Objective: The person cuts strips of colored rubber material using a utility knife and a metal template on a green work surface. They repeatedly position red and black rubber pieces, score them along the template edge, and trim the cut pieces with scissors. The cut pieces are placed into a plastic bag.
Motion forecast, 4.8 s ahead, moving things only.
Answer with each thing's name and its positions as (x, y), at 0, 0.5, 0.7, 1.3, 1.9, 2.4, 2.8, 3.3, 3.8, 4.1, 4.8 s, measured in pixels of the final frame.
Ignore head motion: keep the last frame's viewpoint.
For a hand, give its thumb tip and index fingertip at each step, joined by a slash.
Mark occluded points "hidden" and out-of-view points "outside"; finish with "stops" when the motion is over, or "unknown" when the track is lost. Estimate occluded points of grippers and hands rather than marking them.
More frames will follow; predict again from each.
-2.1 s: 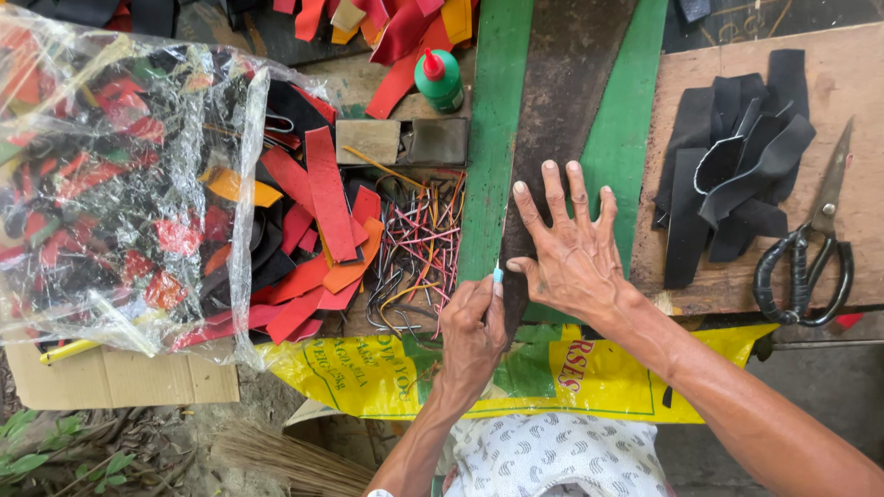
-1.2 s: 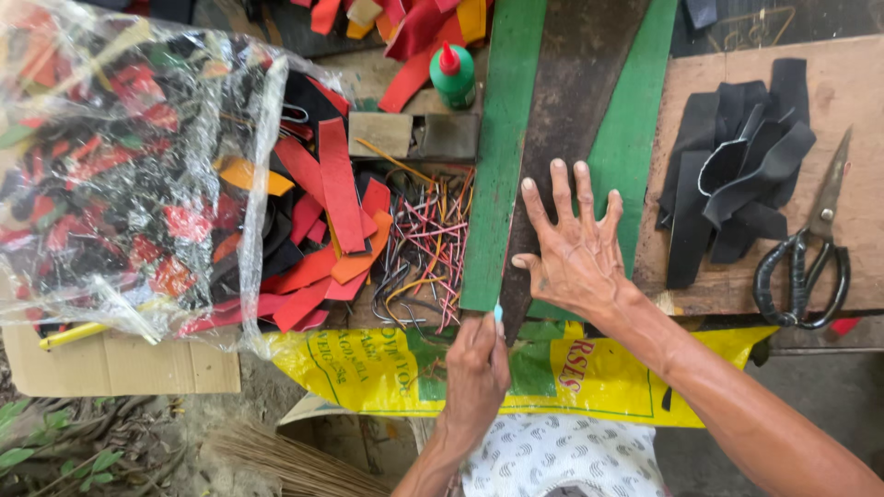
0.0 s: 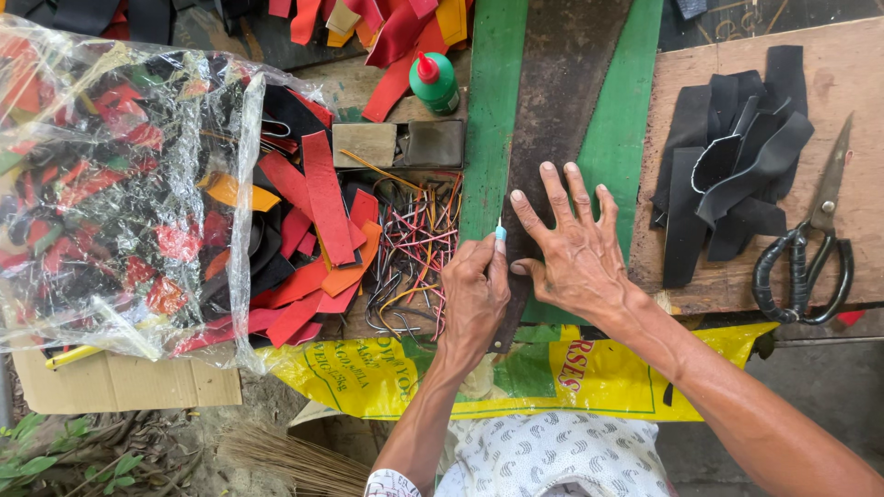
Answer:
light blue utility knife: (500, 235) (501, 271) (499, 284) (430, 295) (499, 234) (500, 230) (502, 237) (453, 304) (484, 278) (412, 303) (495, 351)
rusty tapered metal template: (552, 121) (556, 122) (554, 123) (552, 129) (558, 116) (557, 113) (558, 111) (557, 122) (559, 142) (580, 148) (599, 176)
left hand: (500, 247)/(501, 235) (498, 287)/(502, 278) (500, 298)/(503, 281) (442, 308)/(436, 295) (501, 247)/(506, 232) (500, 242)/(503, 229) (503, 250)/(505, 251) (459, 313)/(457, 301) (491, 281)/(482, 267) (428, 292)/(420, 289) (523, 353)/(509, 349)
right hand: (520, 269)/(516, 196) (522, 271)/(518, 195) (520, 268)/(521, 193) (517, 268)/(518, 195) (520, 262)/(519, 190) (519, 261)/(517, 188) (521, 259)/(519, 188) (514, 254)/(518, 183) (526, 223)/(514, 177) (541, 223)/(529, 190) (573, 233)/(575, 198)

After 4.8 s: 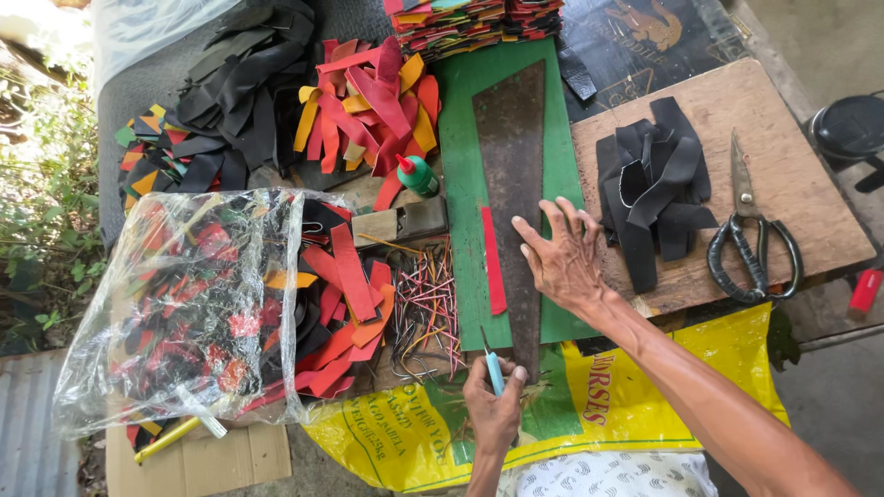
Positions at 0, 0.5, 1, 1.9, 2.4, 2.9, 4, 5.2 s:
light blue utility knife: (495, 373) (459, 361) (412, 300) (400, 310) stops
rusty tapered metal template: (515, 193) (505, 200) (506, 185) (500, 179) stops
black-handled scissors: (751, 226) (751, 226) (751, 226) (751, 226) (751, 226) (751, 226) (751, 226) (653, 326)
crimson curved rubber strip: (493, 260) (493, 260) (493, 260) (389, 309) (439, 288) (524, 303) (577, 237) (555, 248)
left hand: (521, 373)/(509, 373) (474, 356)/(474, 358) (430, 303)/(402, 287) (384, 346)/(382, 343) (441, 344)/(434, 329) (507, 316)/(516, 313) (469, 309)/(468, 307) (552, 258)/(547, 227)
right hand: (526, 250)/(516, 222) (509, 279)/(513, 228) (521, 259)/(521, 213) (460, 324)/(450, 281) (498, 331)/(483, 315) (516, 301)/(511, 290) (594, 264)/(608, 254) (608, 353)/(629, 360)

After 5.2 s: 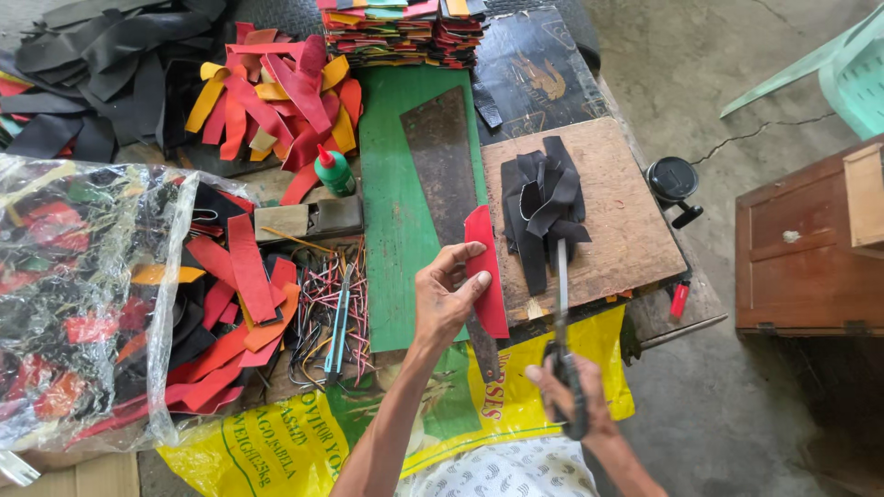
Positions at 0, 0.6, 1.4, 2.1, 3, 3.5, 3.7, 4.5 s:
black-handled scissors: (562, 345) (513, 352) (512, 353) (515, 358) (512, 366) (508, 359) (509, 359) (616, 248)
crimson curved rubber strip: (485, 271) (477, 271) (479, 272) (481, 285) (476, 299) (478, 323) (478, 322) (426, 310)
left hand: (489, 274)/(482, 246) (483, 270)/(471, 243) (483, 274)/(472, 246) (481, 279)/(475, 259) (477, 295)/(470, 269) (481, 317)/(477, 286) (479, 315)/(474, 286) (404, 298)/(395, 287)
right hand: (529, 371)/(546, 378) (489, 381)/(506, 375) (505, 376)/(507, 381) (502, 381)/(502, 379) (490, 385)/(495, 381) (484, 383)/(490, 379) (486, 374)/(493, 378) (596, 267)/(641, 247)

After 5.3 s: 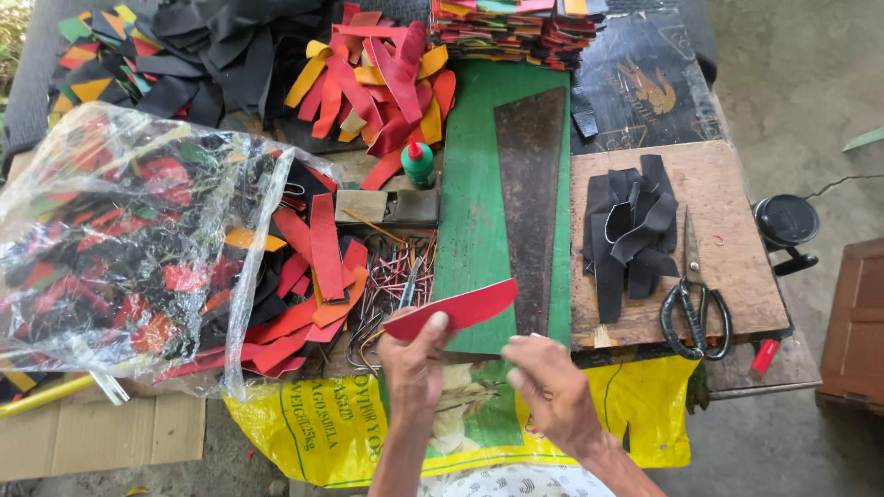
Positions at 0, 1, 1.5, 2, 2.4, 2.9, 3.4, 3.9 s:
light blue utility knife: (410, 282) (410, 282) (410, 282) (410, 282) (410, 282) (410, 282) (410, 282) (394, 295)
rusty tapered metal template: (530, 204) (530, 204) (530, 204) (530, 204) (530, 204) (502, 220) (511, 218) (509, 216)
crimson curved rubber strip: (453, 311) (576, 310) (656, 222) (490, 295) (356, 103) stops
orange-red rubber strip: (326, 246) (326, 246) (326, 246) (326, 246) (314, 244) (302, 242) (334, 304) (547, 331)
left hand: (439, 319)/(426, 309) (544, 363)/(543, 372) (466, 359)/(463, 342) (481, 321)/(477, 304) (354, 153)/(319, 129) (336, 280)/(300, 261) (334, 316)/(330, 303) (399, 321)/(382, 300)
right hand: (513, 373)/(510, 348) (578, 287)/(578, 284) (662, 226)/(662, 208) (525, 300)/(516, 281) (526, 326)/(522, 310) (517, 323)/(517, 306) (517, 324)/(514, 308) (557, 320)/(552, 313)

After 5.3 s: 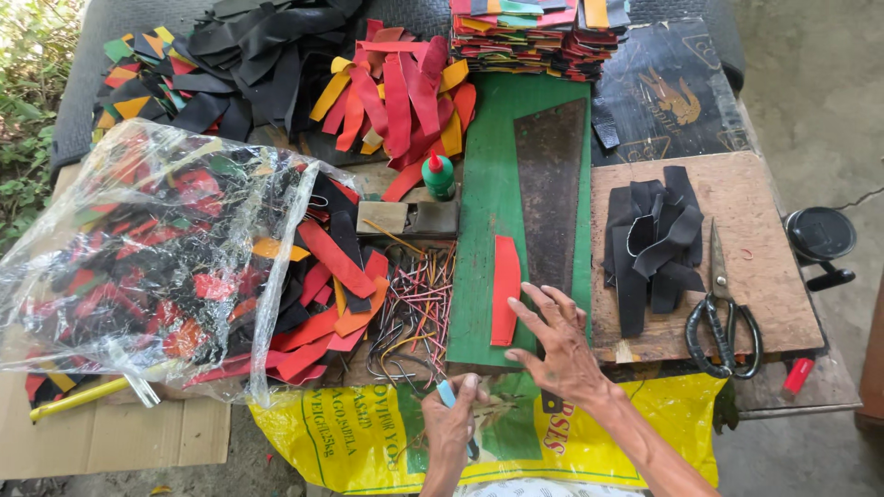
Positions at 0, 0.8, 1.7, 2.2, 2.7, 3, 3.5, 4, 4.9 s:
light blue utility knife: (447, 396) (472, 409) (514, 412) (470, 421) (468, 406) stops
rusty tapered metal template: (550, 221) (550, 221) (550, 229) (536, 248) (528, 227) (526, 222) (524, 215) (526, 209) (523, 207)
left hand: (469, 381)/(477, 383) (495, 396)/(501, 398) (544, 405)/(548, 403) (496, 406)/(507, 410) (493, 391)/(501, 395) (495, 390)/(504, 399) (496, 390)/(505, 401) stops
right hand: (508, 355)/(512, 303) (491, 357)/(492, 297) (554, 322)/(559, 293) (535, 310)/(541, 273) (510, 297)/(509, 260) (511, 293)/(509, 256) (512, 287)/(506, 252) stops

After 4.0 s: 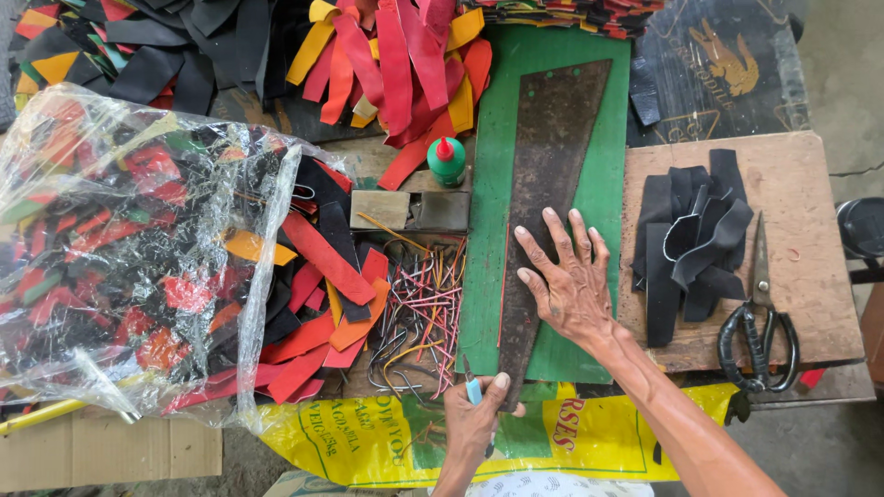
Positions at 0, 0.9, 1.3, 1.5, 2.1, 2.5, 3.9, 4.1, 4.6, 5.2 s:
light blue utility knife: (474, 391) (473, 392) (473, 393) (472, 393) (472, 394) (470, 394) (471, 416) (476, 402) (475, 400) (448, 401)
rusty tapered metal template: (544, 196) (541, 194) (542, 194) (541, 193) (540, 196) (542, 190) (553, 176) (549, 179) (539, 187) (547, 183)
left hand: (502, 375)/(512, 388) (501, 376)/(512, 391) (501, 377)/(511, 391) (502, 376)/(512, 391) (500, 377)/(510, 393) (500, 378)/(506, 388) (493, 399)/(488, 403) (498, 388)/(497, 392) (497, 387)/(496, 392) (448, 377)/(455, 376)
right hand: (523, 272)/(518, 232) (522, 272)/(516, 234) (522, 273)/(516, 235) (520, 273)/(516, 233) (510, 322)/(516, 234) (510, 315)/(515, 238) (516, 313)/(522, 238) (514, 313)/(521, 238) (510, 317)/(517, 241) (515, 311)/(519, 238)

